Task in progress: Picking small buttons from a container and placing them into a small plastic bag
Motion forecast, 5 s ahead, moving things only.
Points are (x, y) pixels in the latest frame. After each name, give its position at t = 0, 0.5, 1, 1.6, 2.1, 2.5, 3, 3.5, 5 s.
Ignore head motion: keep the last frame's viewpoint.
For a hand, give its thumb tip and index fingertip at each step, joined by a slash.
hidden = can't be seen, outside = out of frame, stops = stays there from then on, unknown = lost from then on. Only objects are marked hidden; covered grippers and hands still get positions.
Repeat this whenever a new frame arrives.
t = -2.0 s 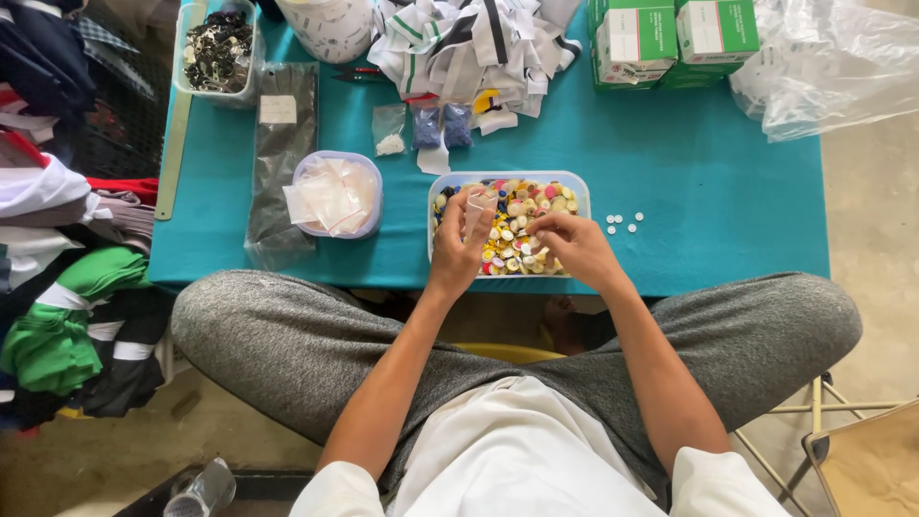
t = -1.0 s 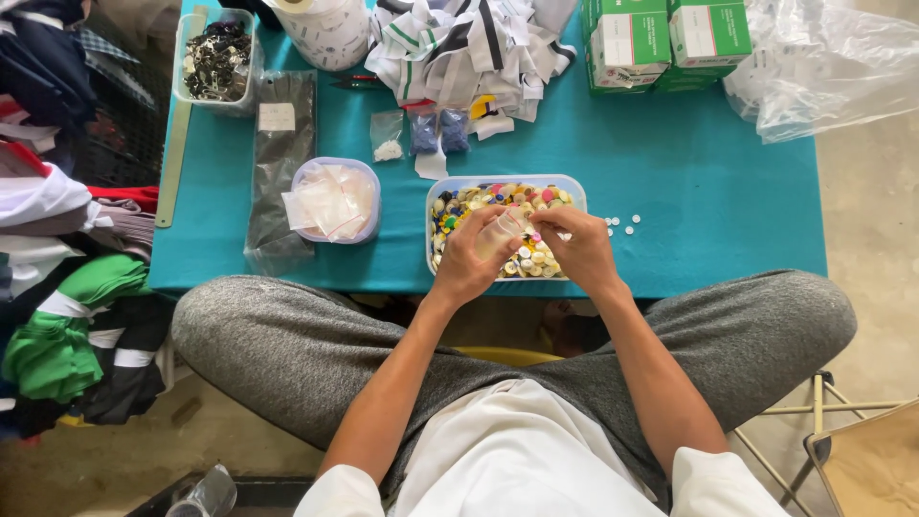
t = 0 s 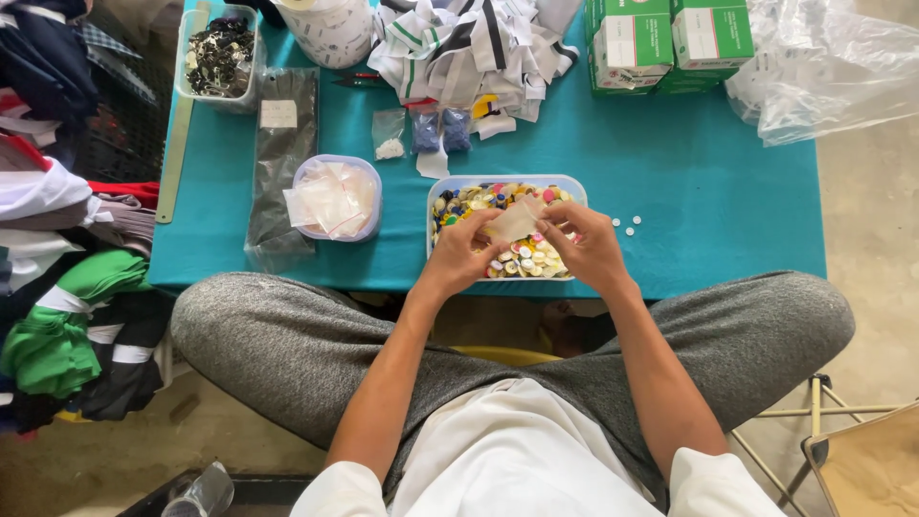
small clear plastic zip bag: (514, 221) (520, 224) (522, 222) (512, 210) (503, 232) (500, 238) (479, 221) (467, 211) (501, 232)
left hand: (510, 245)/(504, 210) (510, 240)/(507, 222) (514, 246)/(517, 228) (477, 211)/(478, 183) (523, 251)/(516, 205) (523, 250)/(516, 216) (504, 223)/(489, 193) (488, 211)/(469, 176) (521, 246)/(509, 210)
right hand: (537, 224)/(535, 214) (547, 219)/(543, 210) (549, 216)/(546, 208) (544, 221)/(545, 216) (512, 238)/(515, 238) (516, 240)/(515, 239) (521, 235)/(514, 223) (503, 255)/(497, 248) (534, 226)/(537, 211)

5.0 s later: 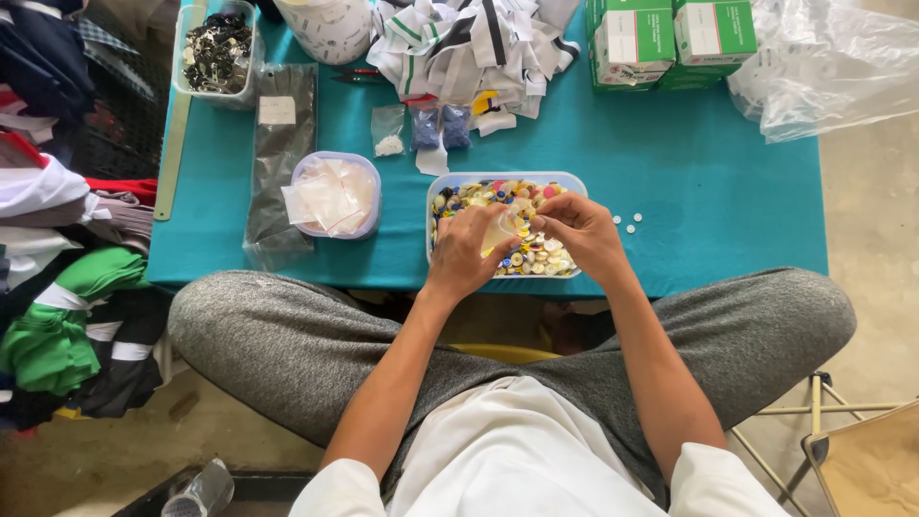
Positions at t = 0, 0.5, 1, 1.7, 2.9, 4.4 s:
small clear plastic zip bag: (501, 230) (483, 218) (470, 211) (477, 214) (499, 229) (519, 209)
left hand: (521, 243)/(509, 207) (505, 220)/(488, 199) (492, 208)/(463, 182) (503, 216)/(477, 193) (524, 240)/(504, 207) (495, 214)/(500, 210)
right hand: (534, 223)/(537, 208) (532, 217)/(527, 208) (512, 252)/(504, 246) (538, 221)/(523, 206) (536, 222)/(529, 215) (547, 204)/(542, 198)

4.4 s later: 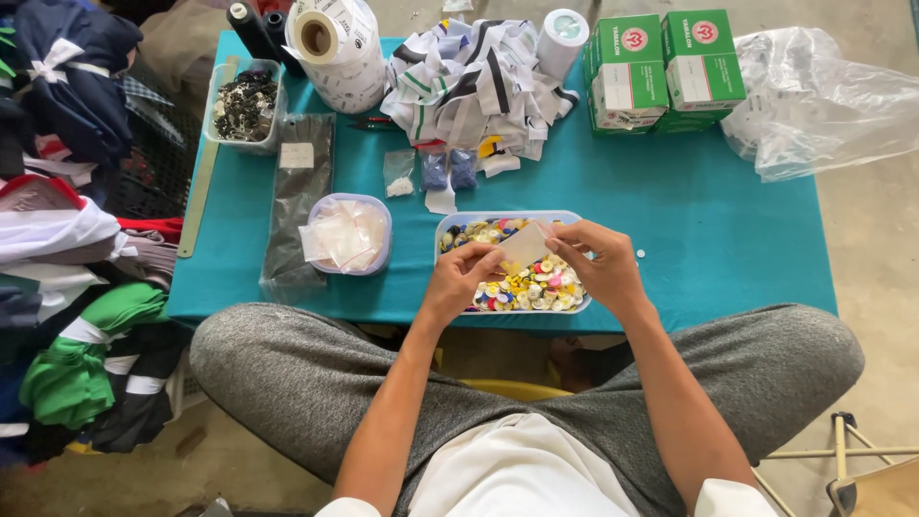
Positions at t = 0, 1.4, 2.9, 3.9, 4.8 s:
small clear plastic zip bag: (523, 247) (478, 248) (498, 256) (495, 255) (501, 260)
left hand: (500, 253)/(505, 248) (504, 251)/(483, 224) (519, 267)/(504, 233) (514, 265)/(501, 233) (519, 275)/(509, 239)
right hand: (549, 243)/(544, 238) (522, 261)/(518, 250) (545, 241)/(539, 243) (535, 257)/(525, 250) (531, 255)/(526, 240)

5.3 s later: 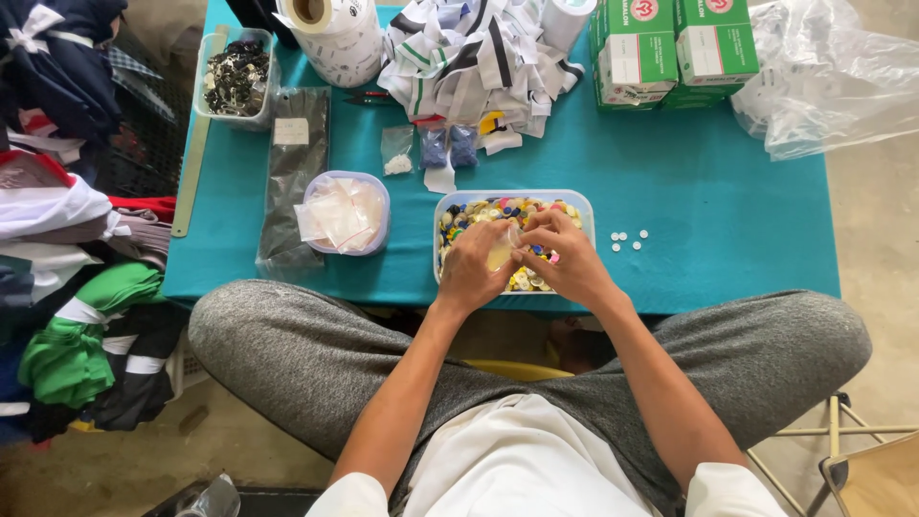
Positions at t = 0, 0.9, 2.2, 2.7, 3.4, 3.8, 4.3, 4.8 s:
small clear plastic zip bag: (503, 247) (525, 213) (501, 241) (482, 227) (496, 239) (501, 243) (509, 249) (505, 253)
left hand: (519, 249)/(509, 217) (499, 233)/(498, 222) (526, 247)/(512, 212) (511, 230)/(486, 198) (523, 250)/(504, 211) (526, 253)/(510, 215) (537, 256)/(521, 226) (536, 263)/(520, 224)
right hand: (531, 233)/(530, 222) (551, 217)/(552, 202) (509, 244)/(511, 239) (522, 255)/(517, 243) (523, 253)/(514, 252) (538, 236)/(532, 224) (527, 258)/(521, 239) (524, 259)/(516, 255)

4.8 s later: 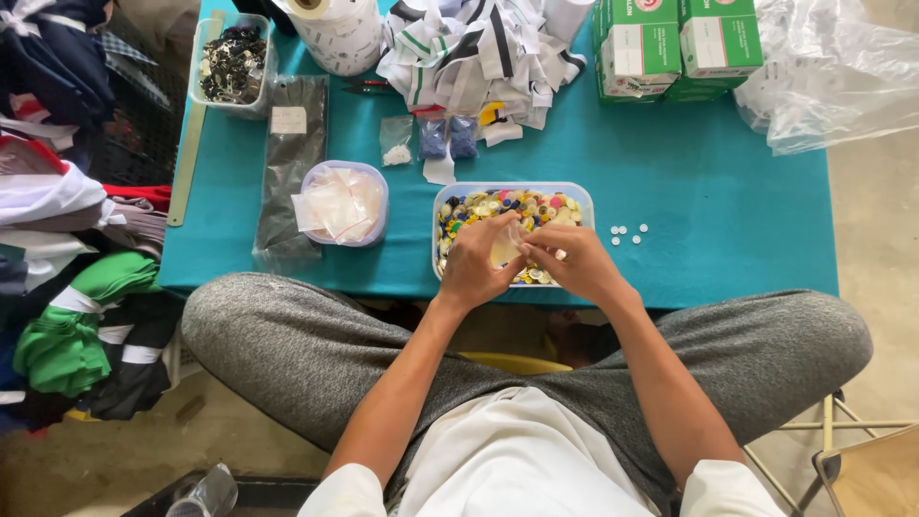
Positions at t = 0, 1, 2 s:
small clear plastic zip bag: (505, 244) (466, 211) (514, 239)
left hand: (536, 255)/(521, 215) (471, 206)/(477, 193) (532, 250)/(518, 215)
right hand: (524, 251)/(517, 247) (530, 235)/(525, 220) (532, 230)/(529, 231)

